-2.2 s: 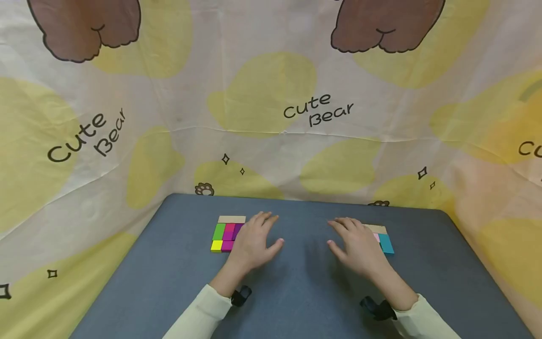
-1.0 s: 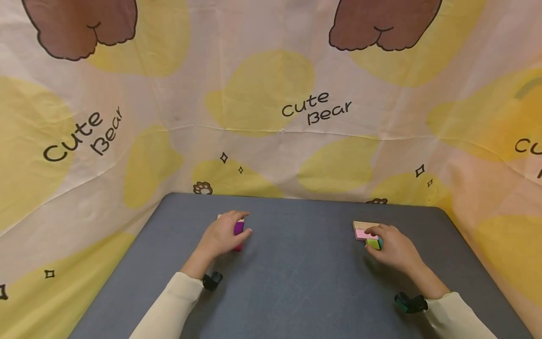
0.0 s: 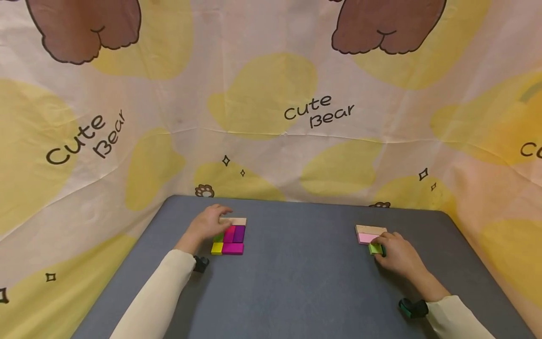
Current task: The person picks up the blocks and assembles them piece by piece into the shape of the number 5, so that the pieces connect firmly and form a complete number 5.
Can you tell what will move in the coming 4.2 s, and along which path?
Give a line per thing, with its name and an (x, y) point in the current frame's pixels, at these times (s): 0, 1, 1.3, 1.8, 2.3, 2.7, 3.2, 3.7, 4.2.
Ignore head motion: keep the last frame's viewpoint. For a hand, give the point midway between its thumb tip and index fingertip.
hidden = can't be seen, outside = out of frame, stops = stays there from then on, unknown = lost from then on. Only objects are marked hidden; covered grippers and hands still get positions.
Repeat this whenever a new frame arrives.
small light green square block: (375, 249) (375, 250) (374, 251) (348, 233) (326, 225) stops
right hand: (372, 252) (372, 252) (371, 254) (345, 235) (322, 228) stops

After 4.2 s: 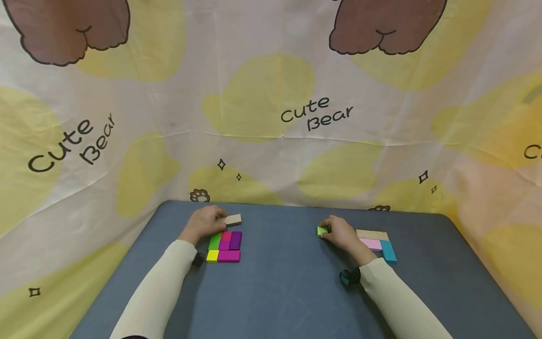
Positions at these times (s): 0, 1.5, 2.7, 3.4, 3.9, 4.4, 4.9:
long plain wooden block: (230, 220) (283, 230) (302, 230) stops
left hand: (224, 221) (277, 230) (296, 231) (299, 231) (300, 231) (300, 230) (291, 231)

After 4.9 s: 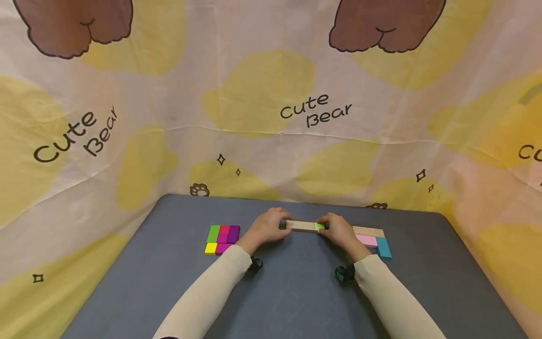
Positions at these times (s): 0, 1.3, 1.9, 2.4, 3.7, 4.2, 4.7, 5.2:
magenta rectangular block: (224, 249) (224, 249) (231, 248) (231, 247) (259, 232) (270, 232) (274, 234) (274, 235)
left hand: (289, 226) (239, 247) (233, 251) (233, 249) (261, 234) (273, 226) stops

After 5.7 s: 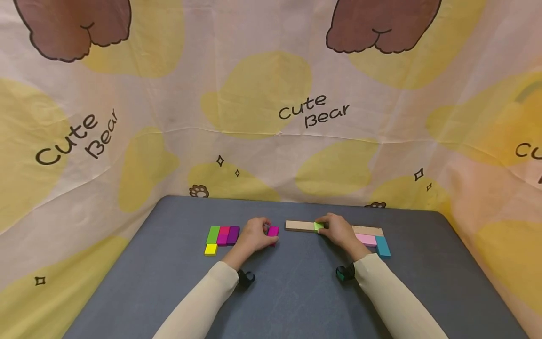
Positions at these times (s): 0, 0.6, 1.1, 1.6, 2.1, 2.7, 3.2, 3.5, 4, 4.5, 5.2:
purple rectangular block: (233, 234) (233, 234) (233, 234) (233, 234) (233, 234) (233, 234) (233, 234) (233, 234) (233, 234) (232, 234) (246, 234)
left hand: (271, 232) (272, 235) (276, 231) (279, 230) (279, 230) (268, 234) (245, 234) (238, 235) (235, 236) (233, 236) (247, 235)

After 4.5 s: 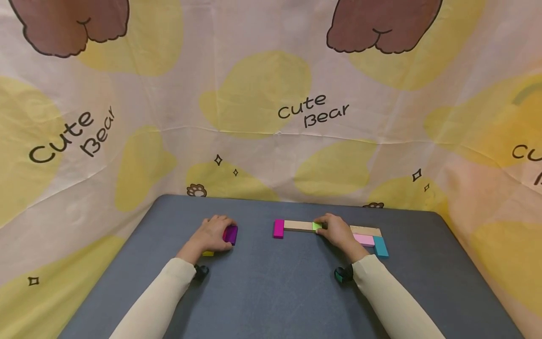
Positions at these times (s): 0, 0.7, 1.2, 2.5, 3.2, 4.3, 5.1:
purple rectangular block: (231, 234) (246, 234) (263, 241) (279, 249) stops
left hand: (231, 236) (246, 235) (263, 242) (276, 250) stops

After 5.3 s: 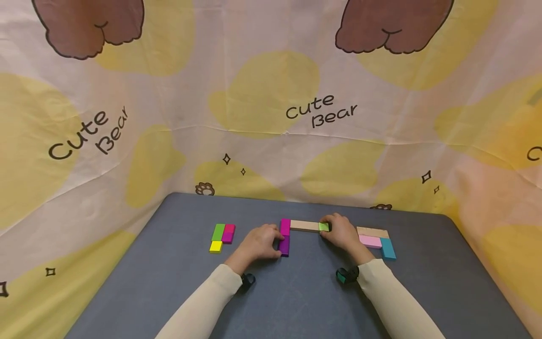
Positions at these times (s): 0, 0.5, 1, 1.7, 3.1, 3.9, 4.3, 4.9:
long plain wooden block: (373, 232) (373, 232) (373, 232) (373, 232) (373, 232) (360, 230) (358, 229) (353, 224)
right hand: (317, 228) (318, 227) (319, 229) (335, 227) (356, 230) (356, 230) (355, 229) (352, 225)

